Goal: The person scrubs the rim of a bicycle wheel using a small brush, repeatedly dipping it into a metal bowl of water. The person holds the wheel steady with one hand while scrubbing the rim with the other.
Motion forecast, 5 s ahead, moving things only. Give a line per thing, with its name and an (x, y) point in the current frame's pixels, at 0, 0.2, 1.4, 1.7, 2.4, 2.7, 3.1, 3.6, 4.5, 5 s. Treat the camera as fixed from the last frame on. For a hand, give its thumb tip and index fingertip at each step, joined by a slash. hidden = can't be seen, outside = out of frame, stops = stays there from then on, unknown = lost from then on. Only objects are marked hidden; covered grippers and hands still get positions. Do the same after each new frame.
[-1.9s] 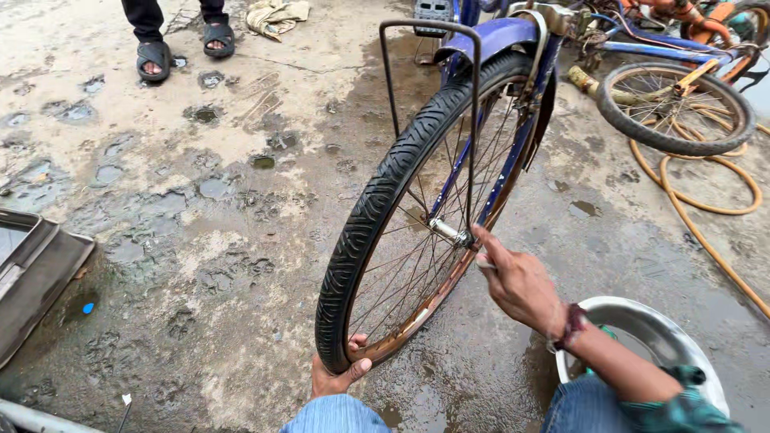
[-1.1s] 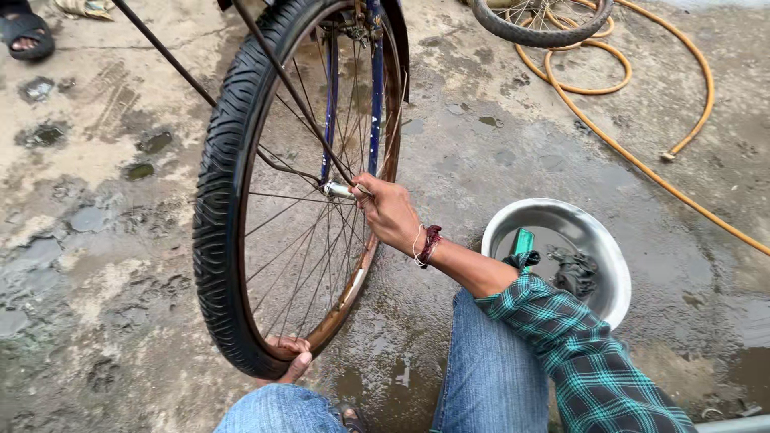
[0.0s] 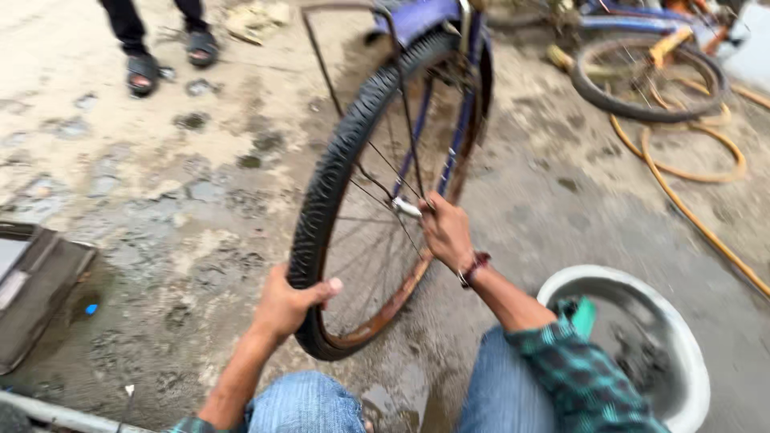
bicycle front wheel with rusty rim: (387, 202) (402, 197) (357, 175) (360, 162) (327, 198) (327, 193) (327, 198) (321, 201) (331, 195) (332, 196)
thin pink-handled brush tool: hidden hidden (437, 265) (445, 280) (394, 286) (382, 289) (431, 299) (430, 302) (393, 297) (419, 331)
left hand: (334, 289)/(320, 293) (344, 293)/(326, 290) (280, 214)/(246, 203) (298, 213)/(261, 204) (307, 216)/(283, 178) (314, 222)/(286, 184) (313, 223)/(286, 193) (306, 224)/(283, 190) (297, 215)/(275, 191) (288, 219)/(265, 203)
right hand: (426, 208)/(425, 207) (431, 209)/(425, 203) (387, 311)/(392, 279) (394, 317)/(401, 296) (396, 285)/(399, 286) (387, 294)/(384, 287) (390, 299)/(390, 287) (390, 302)/(386, 286) (386, 311)/(387, 305) (378, 318)/(380, 310)

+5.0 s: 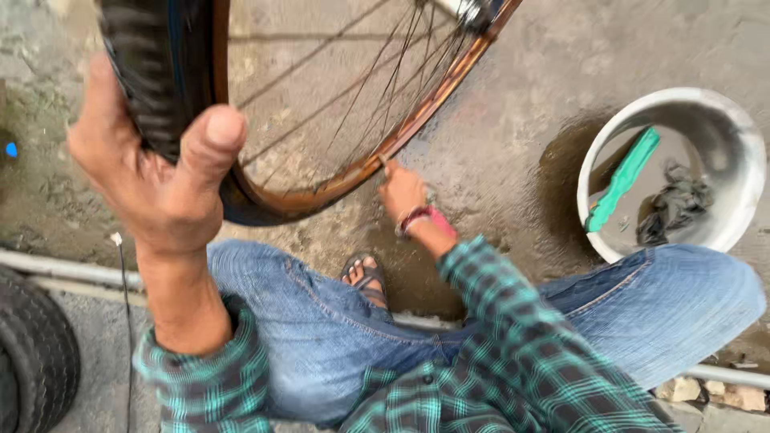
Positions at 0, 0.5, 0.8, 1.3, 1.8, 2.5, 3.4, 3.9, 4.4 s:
bicycle front wheel with rusty rim: (313, 72) outside outside outside outside (326, 21) (307, 97) (303, 96) (302, 92)
thin pink-handled brush tool: (423, 207) (386, 189) (366, 195) (350, 198) (394, 226) (387, 161) (420, 204) (417, 204) (388, 174)
left hand: (228, 136)/(178, 82) (221, 141)/(173, 120) (213, 161)/(174, 128) (216, 150)/(172, 124) (217, 150)/(179, 115) (203, 104)/(160, 57) (211, 116)/(167, 35) (200, 127)/(163, 38) (204, 126)/(160, 38)
right hand: (377, 189)/(380, 180) (370, 207)/(374, 193) (371, 200)/(368, 185) (361, 210)/(362, 200) (370, 204)/(367, 191) (389, 176)/(383, 163) (389, 189)/(384, 173) (383, 187)/(377, 175) (381, 190)/(373, 180)

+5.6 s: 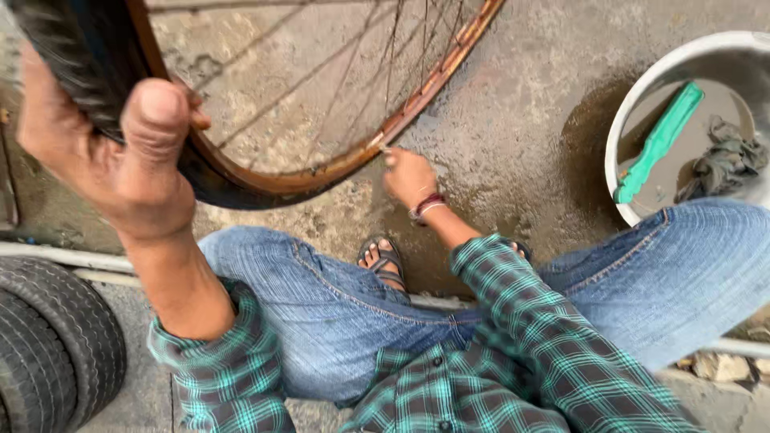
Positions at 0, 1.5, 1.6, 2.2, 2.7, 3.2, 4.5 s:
bicycle front wheel with rusty rim: (277, 60) (293, 64) (275, 62) (256, 57) (261, 46) (251, 56) (257, 59)
thin pink-handled brush tool: (393, 158) (411, 154) (452, 164) (465, 145) (463, 146) (464, 127) (464, 140)
left hand: (166, 126)/(114, 42) (177, 113)/(145, 46) (186, 103)/(156, 44) (276, 143)/(195, 75) (282, 139)/(201, 75) (236, 128)/(175, 65) (228, 140)/(149, 60)
right hand: (386, 159)/(384, 158) (404, 159)/(400, 150) (417, 141)/(412, 133) (409, 145)/(407, 138) (413, 147)/(409, 142) (422, 144)/(415, 138) (417, 151)/(414, 137)

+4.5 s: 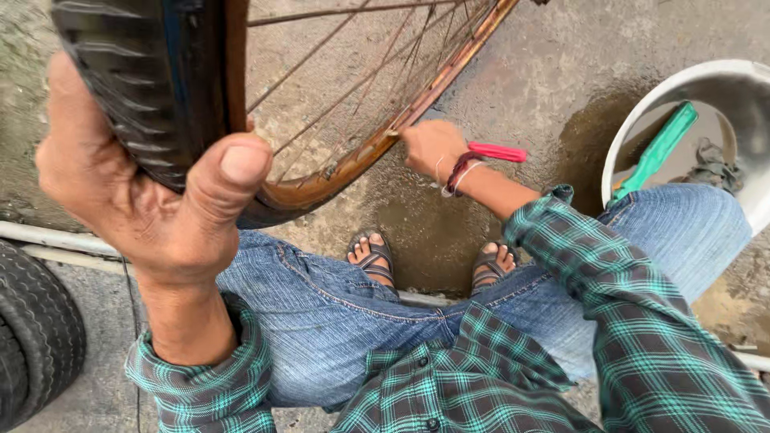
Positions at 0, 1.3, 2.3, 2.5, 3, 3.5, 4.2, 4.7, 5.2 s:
bicycle front wheel with rusty rim: (295, 72) (283, 98) (288, 86) (283, 87) (293, 79) (296, 68) (299, 66) (315, 67) (308, 73)
thin pink-handled brush tool: (462, 147) (476, 143) (461, 159) (459, 158) (450, 168) (435, 173) (438, 178) (443, 180) (446, 175)
left hand: (256, 165)/(161, 59) (242, 155)/(157, 67) (256, 164)/(168, 73) (244, 169)/(166, 69) (227, 156)/(147, 69) (212, 141)/(154, 76) (216, 142)/(152, 62) (220, 150)/(171, 89) (207, 142)/(161, 88)
right hand: (413, 153)/(411, 138) (428, 140)/(435, 141) (419, 141)/(420, 126) (417, 148)/(419, 132) (412, 158)/(413, 139) (404, 170)/(399, 154) (408, 161)/(406, 147) (405, 167)/(409, 146) (413, 160)/(413, 145)

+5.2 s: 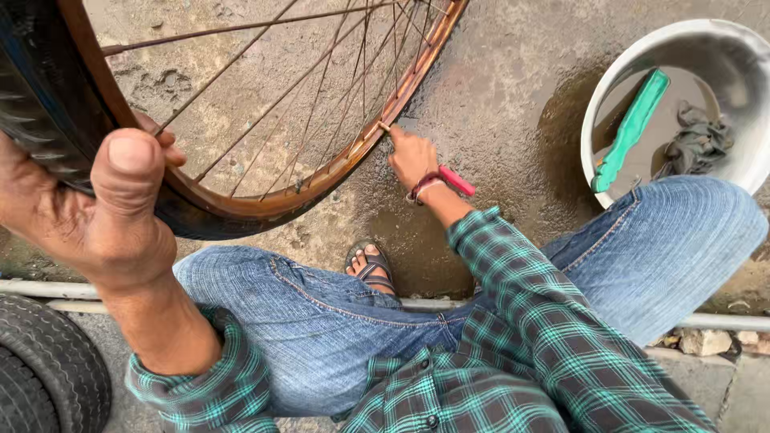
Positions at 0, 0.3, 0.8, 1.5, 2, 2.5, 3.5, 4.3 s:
bicycle front wheel with rusty rim: (235, 72) (213, 90) (178, 93) (131, 82) (145, 86) (178, 89) (227, 74) outside
thin pink-handled brush tool: (431, 164) (443, 141) (444, 106) (446, 100) (444, 117) (433, 156) (406, 169) (425, 160)
left hand: (143, 147)/(99, 106) (155, 171)/(85, 99) (168, 154)/(89, 75) (167, 164)/(43, 74) (175, 166)/(59, 71) (145, 150)/(70, 71) (109, 137)/(55, 78) (118, 149)/(78, 116)
right hand: (396, 154)/(394, 140) (394, 137)/(397, 138) (390, 112)/(396, 109) (393, 123)/(399, 118) (396, 124)/(400, 116) (392, 145)/(384, 127) (381, 157)/(372, 145) (390, 154)/(385, 143)

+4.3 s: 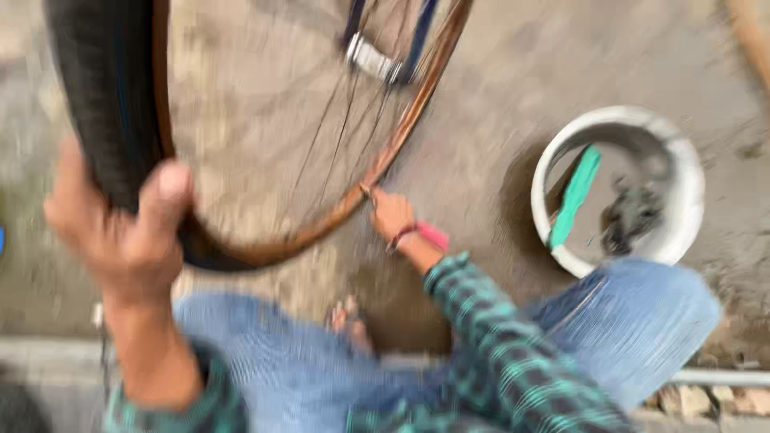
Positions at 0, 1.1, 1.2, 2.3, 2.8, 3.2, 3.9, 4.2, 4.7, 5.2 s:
bicycle front wheel with rusty rim: (271, 84) (278, 53) (269, 52) (257, 144) (240, 162) (238, 155) (235, 155) (246, 152) (243, 151) (240, 150)
thin pink-handled brush tool: (408, 219) (392, 209) (402, 194) (416, 186) (414, 180) (411, 177) (413, 167) (378, 199) (406, 210) (388, 223)
left hand: (176, 186)/(143, 165) (190, 183)/(151, 183) (183, 188)/(147, 189) (181, 185)/(144, 166) (181, 194)/(153, 169) (168, 189)/(138, 164) (172, 196)/(142, 153) (166, 189)/(133, 152) (155, 202)/(126, 151) (141, 195)/(107, 134)
right hand: (376, 214)/(372, 204) (363, 211)/(354, 204) (373, 210)/(371, 205) (376, 184)/(373, 182) (377, 183)/(370, 178) (371, 188)/(373, 185) (369, 182)/(373, 177) (376, 199)/(371, 194) (375, 202)/(370, 199) (366, 211)/(359, 206)

